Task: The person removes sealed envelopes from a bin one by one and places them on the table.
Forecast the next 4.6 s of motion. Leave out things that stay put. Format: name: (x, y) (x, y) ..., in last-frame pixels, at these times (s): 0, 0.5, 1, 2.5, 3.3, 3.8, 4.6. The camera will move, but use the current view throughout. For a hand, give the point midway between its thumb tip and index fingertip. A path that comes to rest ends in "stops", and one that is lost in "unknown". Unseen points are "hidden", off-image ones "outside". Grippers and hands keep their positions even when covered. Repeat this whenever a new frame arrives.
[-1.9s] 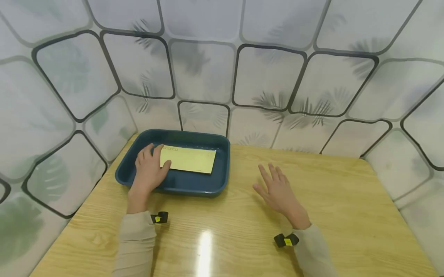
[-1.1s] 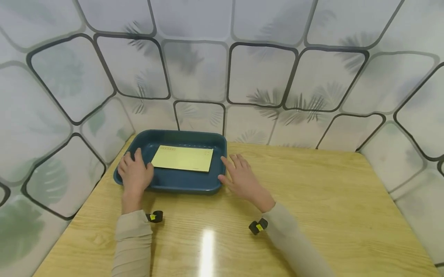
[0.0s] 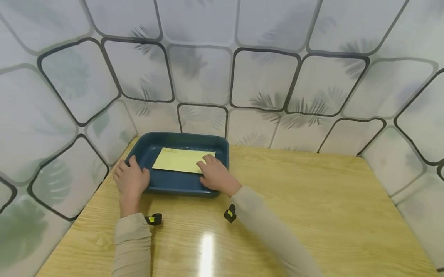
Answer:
yellow envelope: (184, 161) (184, 161) (184, 161) (182, 158) (182, 156) (183, 156) (193, 146)
right hand: (199, 170) (200, 165) (200, 168) (201, 169) (207, 153) (208, 153) (218, 144)

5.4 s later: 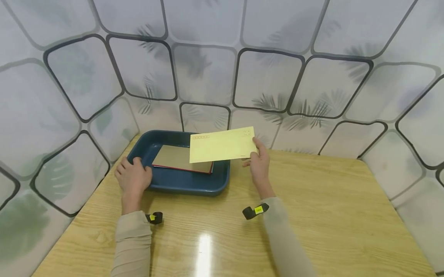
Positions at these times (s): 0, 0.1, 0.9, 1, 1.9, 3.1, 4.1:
yellow envelope: (223, 145) (224, 146) (240, 151) (243, 151) (267, 152) (263, 160) (263, 160)
right hand: (253, 145) (254, 146) (269, 155) (272, 156) (294, 159) (284, 167) (286, 167)

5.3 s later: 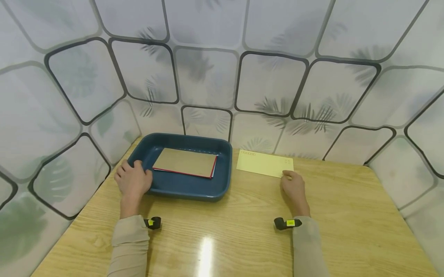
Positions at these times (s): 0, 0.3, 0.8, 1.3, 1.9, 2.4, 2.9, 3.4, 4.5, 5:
right hand: (284, 174) (282, 176) (279, 178) (279, 178) (282, 166) (256, 163) (220, 168) (216, 166) (202, 170) (207, 176)

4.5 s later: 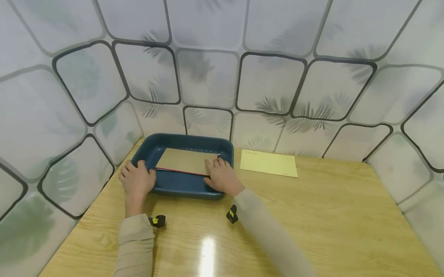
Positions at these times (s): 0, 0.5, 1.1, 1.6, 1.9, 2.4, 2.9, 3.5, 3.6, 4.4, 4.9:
brown envelope: (187, 162) (187, 162) (189, 163) (188, 162) (186, 159) (190, 159) (188, 161) (193, 154) (195, 154) (212, 148) (229, 147)
right hand: (205, 169) (209, 174) (212, 177) (210, 172) (208, 166) (212, 165) (214, 162) (215, 155) (216, 154) (235, 151) (257, 154)

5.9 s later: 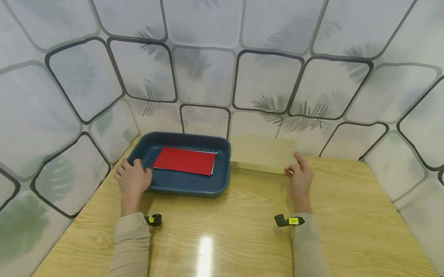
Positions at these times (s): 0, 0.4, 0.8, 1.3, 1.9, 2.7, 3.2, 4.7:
brown envelope: (263, 152) (267, 162) (265, 168) stops
right hand: (292, 158) (296, 165) (293, 172) (294, 172) (298, 173) (290, 181) (291, 181) (284, 166)

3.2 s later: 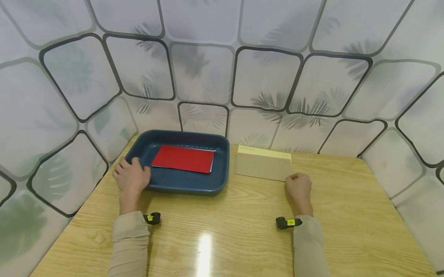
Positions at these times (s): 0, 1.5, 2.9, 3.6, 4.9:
right hand: (290, 179) (283, 164) (199, 164) (201, 171) (205, 177)

